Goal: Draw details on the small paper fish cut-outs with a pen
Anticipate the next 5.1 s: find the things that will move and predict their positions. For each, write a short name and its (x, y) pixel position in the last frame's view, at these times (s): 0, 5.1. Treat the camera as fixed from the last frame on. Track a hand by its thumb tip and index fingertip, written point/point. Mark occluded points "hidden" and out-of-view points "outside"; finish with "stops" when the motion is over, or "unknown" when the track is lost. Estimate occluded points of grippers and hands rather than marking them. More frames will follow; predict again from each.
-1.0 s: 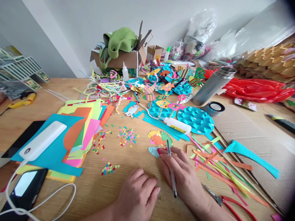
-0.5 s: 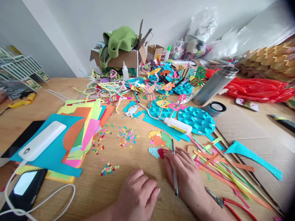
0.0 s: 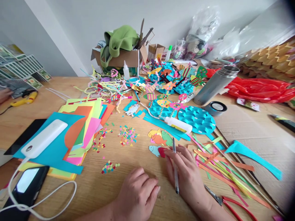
left hand: (156, 185)/(160, 185) (129, 169)/(138, 160)

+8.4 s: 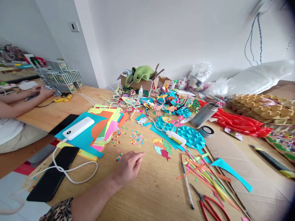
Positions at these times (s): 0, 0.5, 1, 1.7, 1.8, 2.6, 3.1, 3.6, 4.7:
light blue paper fish: (158, 150) (158, 150) (158, 150) (158, 150) (158, 150) (158, 150) (158, 150) (154, 150) (151, 153)
red paper fish: (165, 154) (165, 154) (165, 154) (165, 154) (165, 154) (165, 154) (165, 154) (159, 156) (159, 157)
orange paper fish: (160, 145) (160, 145) (160, 145) (160, 145) (160, 145) (160, 145) (160, 145) (157, 144) (151, 148)
green paper fish: (167, 146) (167, 146) (167, 146) (167, 146) (167, 146) (167, 146) (167, 146) (164, 143) (160, 146)
left hand: (140, 158)/(147, 154) (140, 158)/(146, 154) (139, 156)/(144, 152) (139, 156)/(145, 152) (139, 156)/(145, 152) (140, 158)/(147, 155) (140, 159)/(147, 156) (140, 159)/(147, 156) (142, 165)/(149, 158)

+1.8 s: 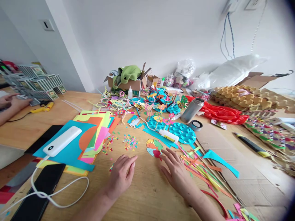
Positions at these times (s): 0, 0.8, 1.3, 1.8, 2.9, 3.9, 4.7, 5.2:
light blue paper fish: (150, 151) (150, 151) (150, 151) (148, 154) (146, 158) (145, 162) (144, 164) (146, 165)
red paper fish: (157, 154) (157, 154) (157, 154) (154, 159) (154, 160) (151, 164) (151, 167) (152, 167)
orange paper fish: (152, 146) (152, 146) (152, 146) (151, 148) (143, 155) stops
green paper fish: (158, 145) (158, 145) (158, 145) (157, 145) (154, 148) (150, 152) (151, 156) (151, 155)
yellow paper fish: (150, 141) (150, 141) (150, 141) (150, 141) (150, 141) (153, 146) stops
left hand: (133, 163)/(139, 158) (135, 165)/(141, 160) (135, 166)/(142, 161) (135, 166)/(142, 162) (138, 171)/(144, 163) (143, 177)/(147, 165) (143, 177)/(146, 169) (143, 177)/(146, 169)
right hand: (162, 164)/(157, 157) (156, 168)/(156, 158) (150, 165)/(150, 156) (152, 161)/(152, 152) (152, 160)/(152, 151) (152, 161)/(151, 155) (152, 172)/(151, 165) (157, 165)/(154, 162)

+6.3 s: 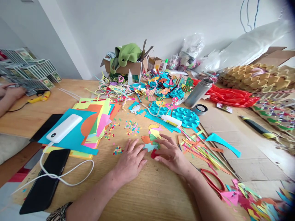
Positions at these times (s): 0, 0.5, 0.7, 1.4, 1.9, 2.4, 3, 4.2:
light blue paper fish: (150, 147) (150, 147) (150, 147) (148, 150) (148, 149) (148, 149) (153, 144) (144, 149)
red paper fish: (155, 155) (155, 160) (155, 160) (155, 160) (155, 161) (156, 160) (156, 160) (163, 149)
left hand: (146, 159)/(149, 150) (146, 159)/(149, 152) (146, 159)/(149, 153) (141, 151)/(143, 147) (141, 151)/(141, 149) (142, 152)/(143, 150) (144, 152)/(144, 139) (139, 149)/(137, 138)
right hand: (155, 158)/(154, 156) (155, 161)/(153, 153) (155, 160)/(153, 151) (154, 163)/(157, 156) (155, 163)/(158, 160) (158, 150)/(155, 147) (161, 148)/(160, 150) (158, 149)/(157, 139)

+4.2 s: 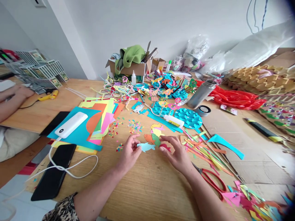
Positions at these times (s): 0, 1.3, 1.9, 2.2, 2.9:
light blue paper fish: (146, 147) (146, 161) (147, 162) (148, 160) (140, 162)
left hand: (141, 146)/(140, 136) (127, 137)/(128, 130) (117, 132)/(117, 126) (109, 129)/(106, 123) (122, 136)/(124, 132)
right hand: (160, 147)/(159, 138) (148, 165)/(151, 162) (151, 161)/(153, 152) (148, 171)/(149, 160) (145, 164)/(143, 160)

